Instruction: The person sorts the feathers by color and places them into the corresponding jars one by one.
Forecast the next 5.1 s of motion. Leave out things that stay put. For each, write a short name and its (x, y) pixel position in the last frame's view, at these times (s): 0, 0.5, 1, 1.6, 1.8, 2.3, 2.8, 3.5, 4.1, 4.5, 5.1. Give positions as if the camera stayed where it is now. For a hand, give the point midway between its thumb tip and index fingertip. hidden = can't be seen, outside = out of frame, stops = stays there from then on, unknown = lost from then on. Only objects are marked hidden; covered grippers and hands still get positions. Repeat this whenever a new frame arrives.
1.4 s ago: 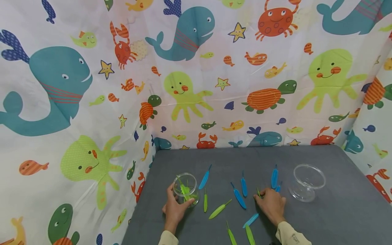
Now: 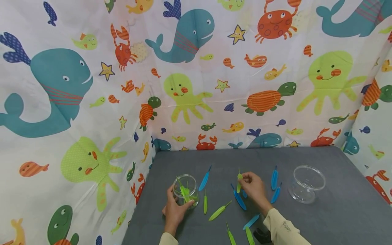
green feather: (239, 184) (212, 178) (189, 183) (187, 183) (187, 184) (189, 192) stops
green feather: (205, 203) (205, 203) (205, 203) (205, 203) (205, 203) (205, 203) (205, 203) (205, 203) (204, 204) (204, 201) (210, 186)
right hand: (241, 178) (213, 173) (191, 177) (187, 179) (188, 178) (191, 178) (203, 175) (207, 187) (205, 201) (205, 201) (211, 184)

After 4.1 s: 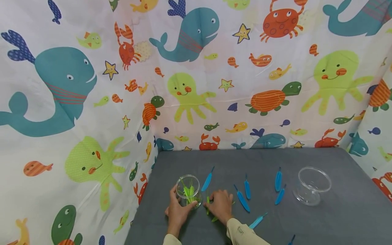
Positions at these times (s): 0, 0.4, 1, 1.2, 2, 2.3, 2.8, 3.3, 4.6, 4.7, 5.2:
green feather: (208, 204) (207, 201) (214, 186) (213, 184) (199, 176) (195, 177) (191, 182) (193, 192) hidden hidden hidden
right hand: (208, 201) (208, 202) (215, 185) (213, 182) (200, 174) (195, 176) (192, 179) (199, 176) (251, 217) (252, 224) (255, 238)

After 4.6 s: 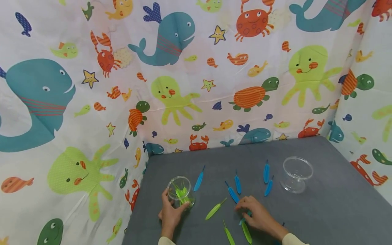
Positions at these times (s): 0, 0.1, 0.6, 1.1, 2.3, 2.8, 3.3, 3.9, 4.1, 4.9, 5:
green feather: (247, 233) (247, 233) (248, 237) (247, 240) (207, 189) (193, 181) (181, 179) (184, 192) (184, 192) hidden hidden
right hand: (240, 210) (241, 217) (245, 230) (248, 232) (205, 189) (192, 181) (181, 178) (179, 179) (181, 179) (194, 178) (196, 179)

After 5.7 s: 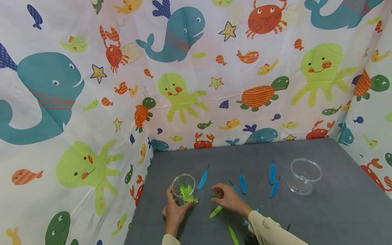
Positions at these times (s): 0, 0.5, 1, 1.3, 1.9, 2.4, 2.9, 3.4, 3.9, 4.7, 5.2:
green feather: (233, 236) (233, 236) (231, 232) (228, 233) (226, 227) (224, 208) (221, 196) (213, 189) (199, 182) (185, 182) (189, 191)
right hand: (212, 194) (224, 218) (231, 233) (232, 235) (228, 225) (225, 207) (221, 195) (211, 184) (198, 179) (186, 177) (195, 176)

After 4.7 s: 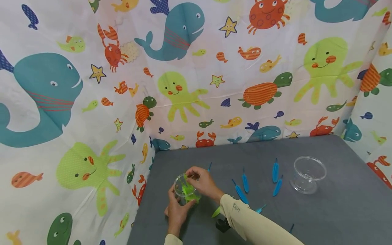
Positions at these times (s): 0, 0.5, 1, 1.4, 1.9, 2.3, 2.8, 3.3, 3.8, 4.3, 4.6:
green feather: (187, 181) (191, 191) hidden hidden hidden hidden hidden hidden hidden hidden hidden
green feather: (217, 212) (217, 212) (217, 212) (217, 212) (221, 213) (225, 215) (220, 205) (221, 198) (215, 189) (204, 180) (199, 178)
right hand: (187, 177) (197, 175) (213, 188) (220, 199) (224, 204) (221, 204) (220, 201) (218, 193) (214, 187) (204, 179) (197, 175)

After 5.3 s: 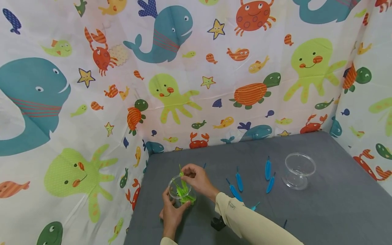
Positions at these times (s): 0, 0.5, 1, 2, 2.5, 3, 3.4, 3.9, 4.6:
green feather: (183, 179) (182, 189) (185, 193) hidden hidden hidden hidden hidden hidden
left hand: (181, 192) (181, 192) (181, 193) (180, 193) (184, 202) (200, 207) (227, 212) (273, 225) (288, 237)
right hand: (183, 175) (181, 179) (191, 177) (273, 188) (310, 179) (301, 167) (299, 171) stops

